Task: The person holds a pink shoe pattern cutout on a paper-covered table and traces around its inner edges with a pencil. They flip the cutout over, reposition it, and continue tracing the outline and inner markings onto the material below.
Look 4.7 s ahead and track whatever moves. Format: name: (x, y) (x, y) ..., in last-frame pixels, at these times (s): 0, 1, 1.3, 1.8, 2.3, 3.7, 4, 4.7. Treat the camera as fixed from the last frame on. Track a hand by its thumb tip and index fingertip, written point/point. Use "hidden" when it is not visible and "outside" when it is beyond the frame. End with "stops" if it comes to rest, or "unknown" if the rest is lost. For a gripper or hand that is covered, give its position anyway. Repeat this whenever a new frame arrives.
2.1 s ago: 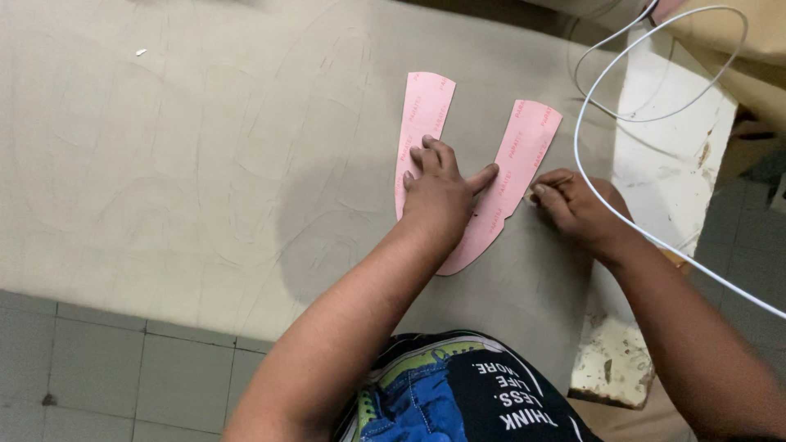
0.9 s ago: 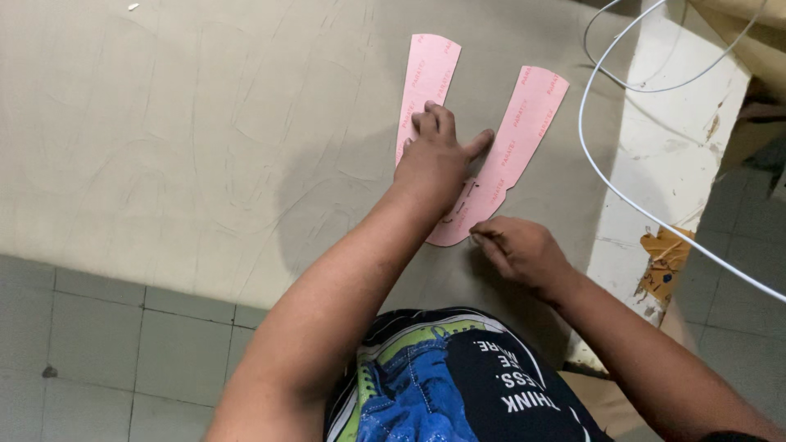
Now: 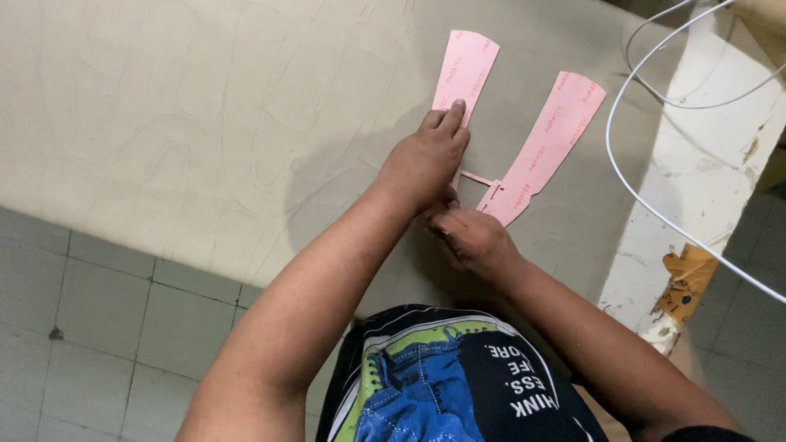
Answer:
thin tracing pencil: hidden hidden hidden (520, 169) (512, 183) (518, 240) (530, 247) (560, 262)
left hand: (446, 198)/(457, 133) (502, 249)/(500, 225) (483, 223)/(475, 194) (491, 221)/(484, 208) (480, 240)/(472, 205) (499, 251)/(490, 212) (505, 257)/(495, 215) (517, 272)/(501, 221)
right hand: (440, 237)/(433, 223) (445, 231)/(438, 228) (440, 164)/(437, 159) (503, 183)/(494, 177) (500, 192)/(497, 182) (518, 247)/(514, 235) (522, 261)/(520, 248) (552, 270)/(548, 258)

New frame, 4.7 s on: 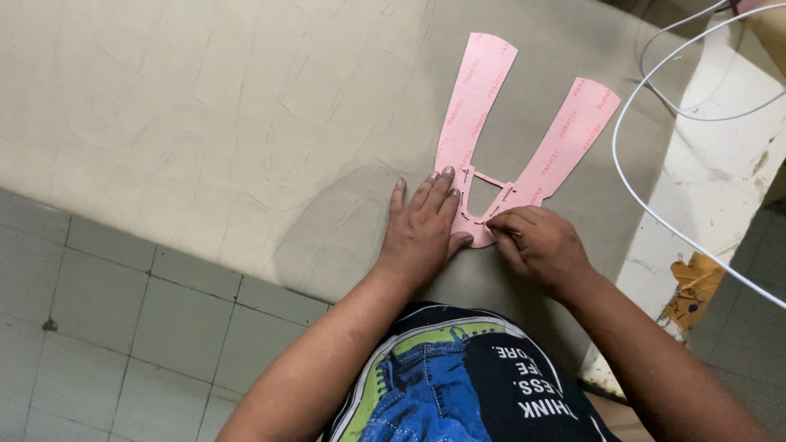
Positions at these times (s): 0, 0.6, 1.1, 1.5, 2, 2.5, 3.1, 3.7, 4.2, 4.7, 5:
pink U-shaped shoe pattern: (532, 184) (532, 184) (532, 184) (532, 184) (532, 184) (532, 184) (532, 184) (532, 184) (497, 205) (491, 128) (531, 146)
thin tracing pencil: (501, 228) (535, 216) (524, 209) (519, 222) (513, 238) (535, 225) (484, 203) (457, 207) (556, 152) (574, 151) (584, 150)
left hand: (467, 240)/(454, 192) (465, 247)/(452, 200) (460, 249)/(452, 205) (459, 253)/(453, 208) (457, 260)/(451, 215) (459, 264)/(452, 219) (453, 271)/(446, 224) (438, 264)/(434, 223) (431, 196)/(401, 177) (403, 146)/(417, 145) (441, 126)/(457, 111)
right hand: (495, 235)/(491, 224) (514, 217)/(513, 212) (510, 210)/(511, 204) (506, 223)/(507, 219) (503, 237)/(500, 232) (522, 225)/(519, 219) (469, 205)/(465, 197) (444, 209)/(443, 202) (544, 170)/(532, 145) (668, 85)/(660, 72) (533, 161)/(524, 158)

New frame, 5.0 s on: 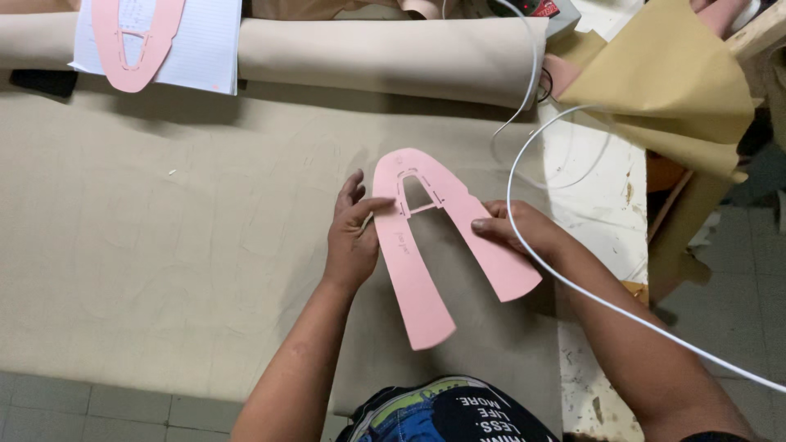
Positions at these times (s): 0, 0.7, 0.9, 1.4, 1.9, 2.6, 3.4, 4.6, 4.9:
pink U-shaped shoe pattern: (464, 215) (515, 176) (515, 177) (512, 177) (503, 182) (506, 174) (499, 228) stops
thin tracing pencil: (516, 204) (536, 196) (538, 197) (528, 73) (503, 59) (528, 212) (550, 345) (546, 59) (537, 84)
beige material sheet with rolled end: (282, 217) (282, 217) (282, 217) (283, 215) (282, 208) (282, 210) (275, 221) (268, 233) (268, 230)
left hand: (384, 220)/(392, 204) (416, 255)/(401, 225) (414, 251)/(404, 224) (413, 252)/(403, 222) (413, 253)/(404, 226) (413, 254)/(404, 222) (306, 319)/(285, 284) (317, 345)/(286, 313) (314, 344)/(283, 311)
right hand: (473, 225)/(470, 224) (520, 204)/(538, 187) (522, 205)/(538, 192) (485, 66)/(494, 67) (492, 43)/(513, 6) (490, 124)/(508, 95) (532, 349)/(556, 343) (495, 56)/(510, 44) (492, 79)/(554, 44)

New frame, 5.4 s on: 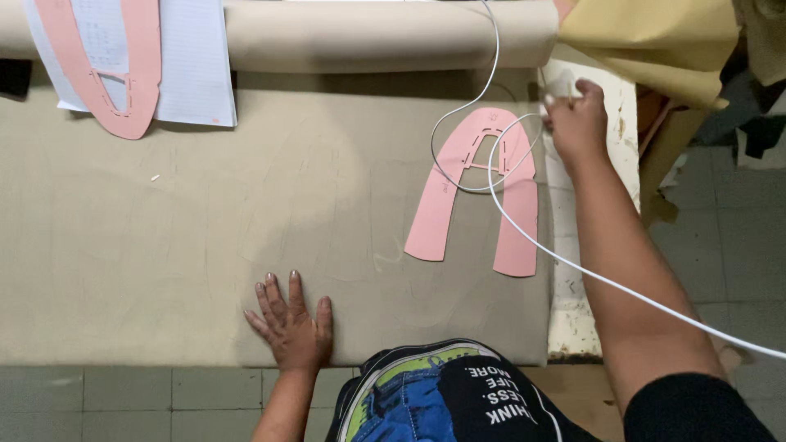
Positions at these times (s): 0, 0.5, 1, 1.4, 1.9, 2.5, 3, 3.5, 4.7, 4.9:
thin tracing pencil: (542, 95) (550, 235) (547, 226) (546, 228) (543, 226) (552, 221) (551, 228) (542, 231) hidden hidden
left hand: (326, 302)/(292, 275) (404, 260)/(393, 224) (409, 250)/(402, 219) (403, 249)/(399, 222) (391, 245)/(398, 225) (391, 246)/(402, 235) (403, 247)/(398, 234) stops
right hand: (545, 83)/(575, 64) (523, 243)/(542, 237) (526, 228)/(534, 225) (525, 234)/(536, 221) (527, 232)/(537, 214) (533, 228)/(542, 211) (528, 228)/(537, 218) (523, 231)/(533, 215) (521, 268)/(531, 250) (520, 269)/(531, 251)

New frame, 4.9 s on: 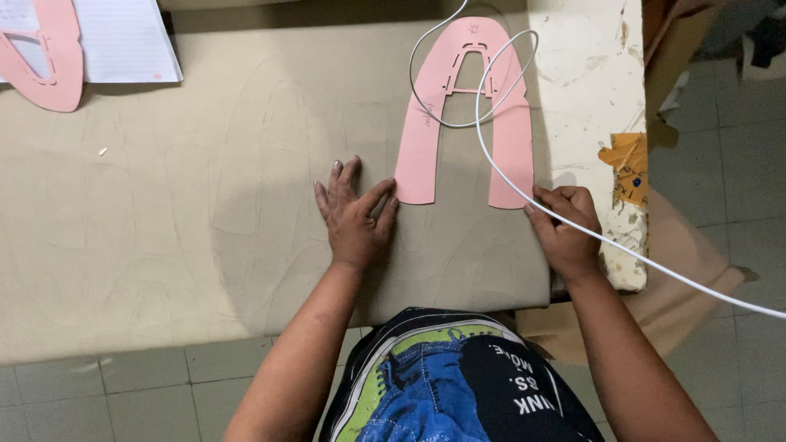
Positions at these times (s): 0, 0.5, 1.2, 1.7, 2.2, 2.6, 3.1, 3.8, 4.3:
pink U-shaped shoe pattern: (511, 110) (510, 110) (511, 106) (511, 104) (511, 103) (510, 102) (513, 99) (512, 59) (512, 59)
left hand: (396, 202)/(391, 185) (393, 203)/(390, 186) (394, 200)/(390, 188) (394, 197)/(390, 187) (393, 197)/(390, 188) (392, 195)/(388, 186) (393, 195)/(388, 184) (487, 173)/(446, 120) (495, 159)/(464, 110)
right hand: (526, 208)/(537, 187) (527, 207)/(535, 188) (529, 205)/(538, 184) (529, 203)/(538, 182) (527, 202)/(537, 181) (526, 201)/(535, 180) (532, 197)/(536, 179) (551, 147)/(545, 137) (409, 155)/(406, 154)

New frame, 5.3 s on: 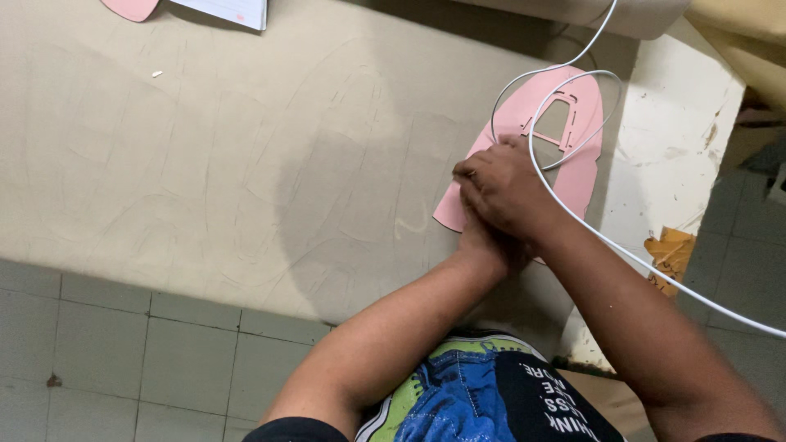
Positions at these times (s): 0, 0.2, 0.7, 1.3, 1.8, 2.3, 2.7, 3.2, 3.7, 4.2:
thin tracing pencil: hidden hidden hidden (526, 78) (509, 157) (651, 65) (565, 47) (577, 39) (610, 42) (616, 99)
left hand: (536, 228)/(524, 180) (528, 214)/(517, 169) (536, 245)/(523, 183) (531, 251)/(505, 175) (530, 249)/(532, 184) (535, 246)/(550, 185) (533, 246)/(548, 185) (531, 243)/(545, 183) (527, 244)/(542, 181) (521, 240)/(534, 177)
right hand: (460, 183)/(457, 177) (453, 206)/(449, 200) (455, 170)/(455, 163) (510, 79)/(510, 81) (497, 174)/(502, 185) (627, 64)/(625, 58) (539, 46)/(539, 43) (556, 36)/(554, 31) (589, 45)/(589, 42) (597, 98)/(596, 98)

